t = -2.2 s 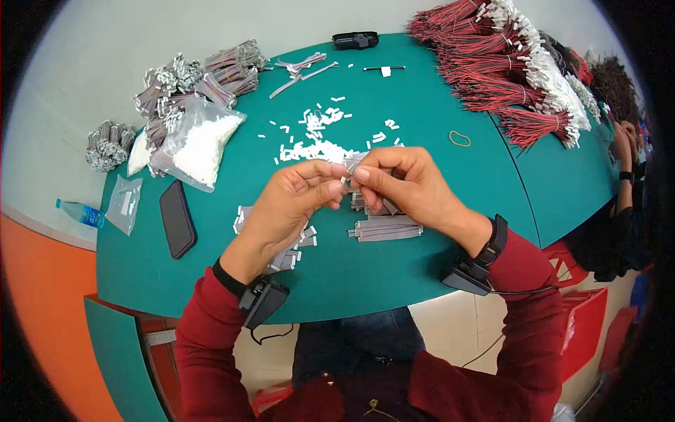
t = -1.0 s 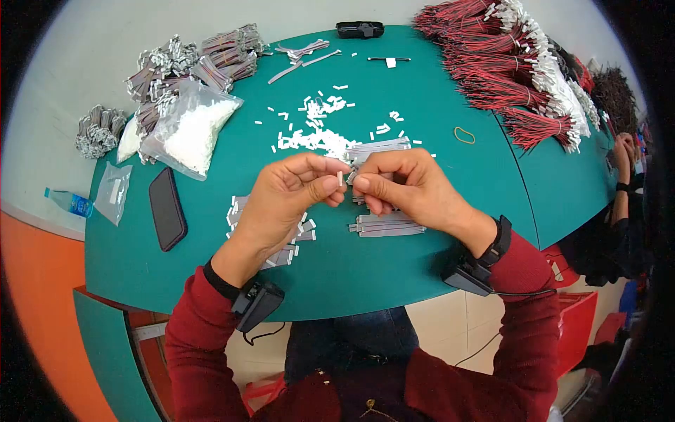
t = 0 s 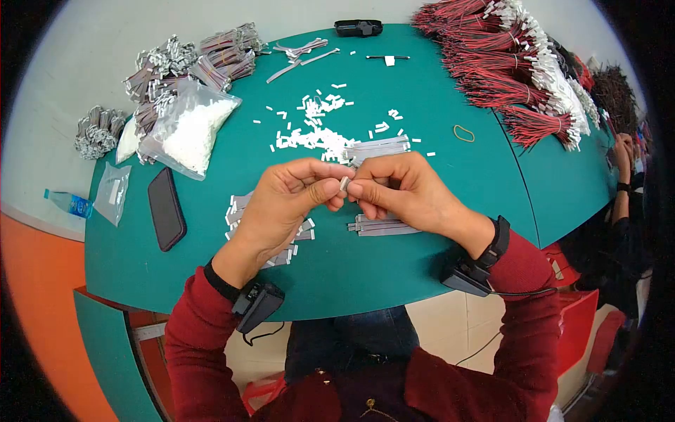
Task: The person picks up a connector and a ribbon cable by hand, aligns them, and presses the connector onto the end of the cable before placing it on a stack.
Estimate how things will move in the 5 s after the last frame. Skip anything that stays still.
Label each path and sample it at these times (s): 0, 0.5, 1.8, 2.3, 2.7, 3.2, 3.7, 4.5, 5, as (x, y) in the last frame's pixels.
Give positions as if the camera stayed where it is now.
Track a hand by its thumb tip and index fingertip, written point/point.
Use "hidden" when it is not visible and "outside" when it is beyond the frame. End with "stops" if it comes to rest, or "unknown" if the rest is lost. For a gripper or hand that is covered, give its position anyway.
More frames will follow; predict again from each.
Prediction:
grey ribbon cable: (352, 184) (355, 185) (372, 196) (358, 161) (365, 188) (351, 178) (352, 181) (363, 154) (369, 155)
small white connector: (344, 184) (347, 186) hidden hidden (367, 227) hidden hidden hidden hidden
left hand: (337, 185)/(349, 172) (343, 187)/(350, 174) (343, 186)/(334, 208) (331, 175)/(330, 191) (341, 176)/(349, 168) (340, 181)/(346, 171) (336, 179)/(344, 171) (311, 144)/(316, 144) (323, 159)/(316, 153)
right hand: (354, 188)/(361, 206) (356, 189)/(365, 209) (349, 202)/(362, 219) (376, 145)/(375, 150) (362, 168)/(364, 183) (351, 183)/(348, 192) (348, 191)/(346, 198) (367, 157)/(367, 175) (372, 158)/(370, 175)

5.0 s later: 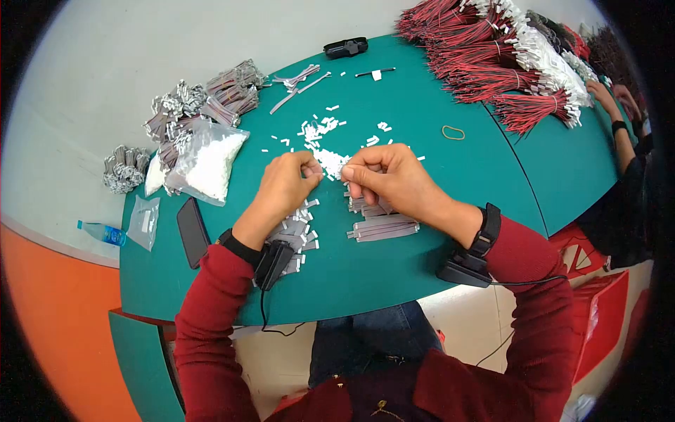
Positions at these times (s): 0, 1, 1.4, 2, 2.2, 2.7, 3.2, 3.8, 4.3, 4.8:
grey ribbon cable: (345, 169) (330, 189) (329, 197) stops
left hand: (320, 177)/(314, 172) (313, 190)/(325, 184) (315, 192)/(327, 187) (315, 195)/(328, 188) (317, 195)/(328, 189) (316, 194)/(328, 189) (316, 197)/(328, 193) (319, 197)/(328, 192) stops
right hand: (348, 171)/(349, 185) (334, 193)/(338, 205) (333, 200)/(336, 210) (333, 200)/(337, 212) (333, 201)/(337, 212) (333, 203)/(338, 212) (333, 204)/(335, 213) (332, 202)/(339, 215) (331, 201)/(337, 216) (334, 201)/(344, 217)

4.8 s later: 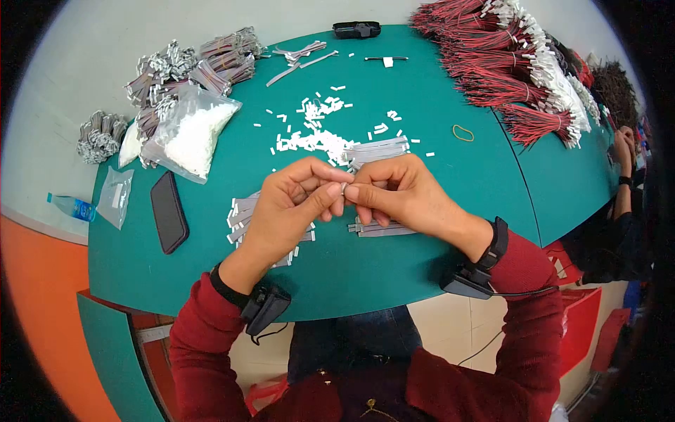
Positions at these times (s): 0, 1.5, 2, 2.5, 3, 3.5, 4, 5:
grey ribbon cable: (349, 189) (364, 191) (369, 192) (366, 197) (359, 194) (352, 195) (258, 204) hidden
left hand: (338, 185)/(347, 181) (337, 184)/(332, 204) (340, 192)/(327, 209) (341, 190)/(331, 213) (335, 183)/(324, 208) (337, 185)/(323, 203) (229, 195)/(227, 211) (347, 160)/(346, 151)
right hand: (351, 191)/(359, 211) (348, 195)/(358, 210) (348, 199)/(358, 214) (349, 201)/(357, 221) (345, 198)/(353, 218) (348, 203)/(356, 223) (379, 186)/(389, 182) (371, 173)/(380, 181)

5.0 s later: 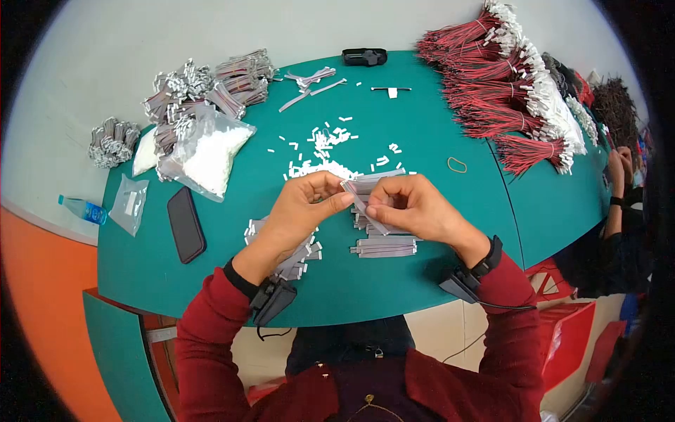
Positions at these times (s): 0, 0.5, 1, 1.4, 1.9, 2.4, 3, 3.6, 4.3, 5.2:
grey ribbon cable: (364, 208) (359, 207) (358, 211) (355, 216) (352, 219) (352, 219) (353, 221) (353, 211) stops
left hand: (352, 199)/(351, 190) (348, 203)/(348, 199) (345, 205)/(346, 203) (343, 205)/(345, 206) stops
right hand: (371, 211)/(378, 217) (359, 205)/(351, 220) (357, 207)/(350, 219) (352, 211)/(343, 220) (352, 211)/(341, 221) (352, 210)/(342, 221) (348, 211)/(341, 222) (352, 208)/(347, 217) stops

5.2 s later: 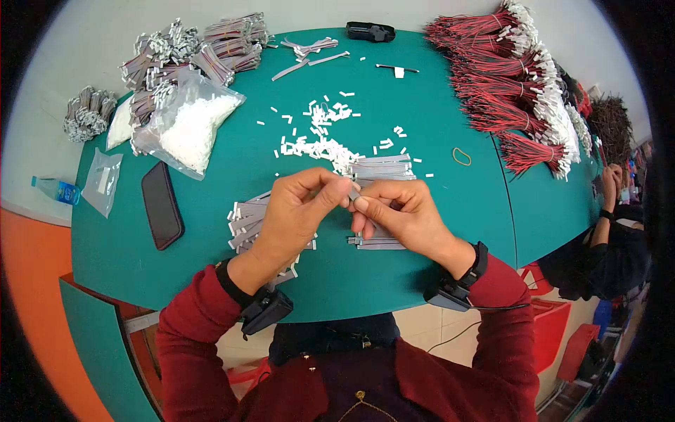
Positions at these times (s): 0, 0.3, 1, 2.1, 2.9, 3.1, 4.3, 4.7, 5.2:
grey ribbon cable: (360, 203) (366, 216) (366, 213) (368, 188) (355, 202) stops
small white connector: hidden hidden hidden (333, 158) (348, 199) (349, 200) (351, 204) stops
left hand: (349, 191)/(351, 192) (342, 193)/(340, 196) (353, 196)/(348, 197) (333, 163)/(326, 158) (344, 194)/(350, 192) (344, 198)/(349, 192) (347, 198)/(352, 197) unknown
right hand: (361, 202)/(355, 214) (356, 204)/(352, 217) (356, 204)/(356, 221) (371, 193)/(368, 208) (361, 206)/(362, 221) stops

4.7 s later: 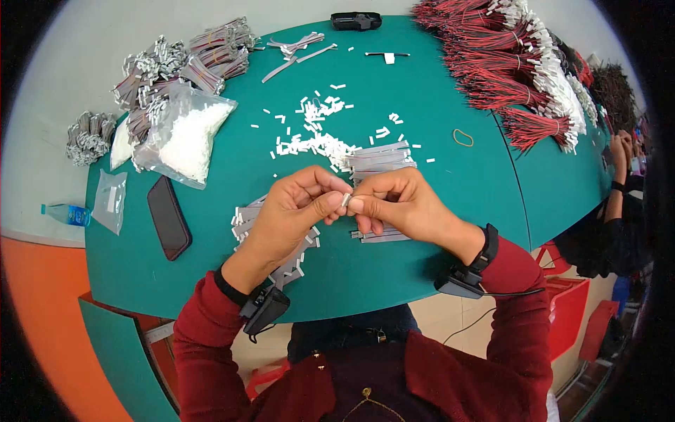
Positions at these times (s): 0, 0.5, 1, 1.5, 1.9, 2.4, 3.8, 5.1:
grey ribbon cable: (351, 202) (352, 201) (355, 201) (366, 205) (358, 203) (349, 200) (354, 197) (355, 188)
right hand: (354, 204)/(354, 217) (353, 203)/(357, 218) (355, 206)/(359, 220) (354, 209)/(358, 223) (354, 211)/(366, 227) (353, 211)/(360, 227) (351, 202)/(351, 215) (359, 191)/(361, 206)

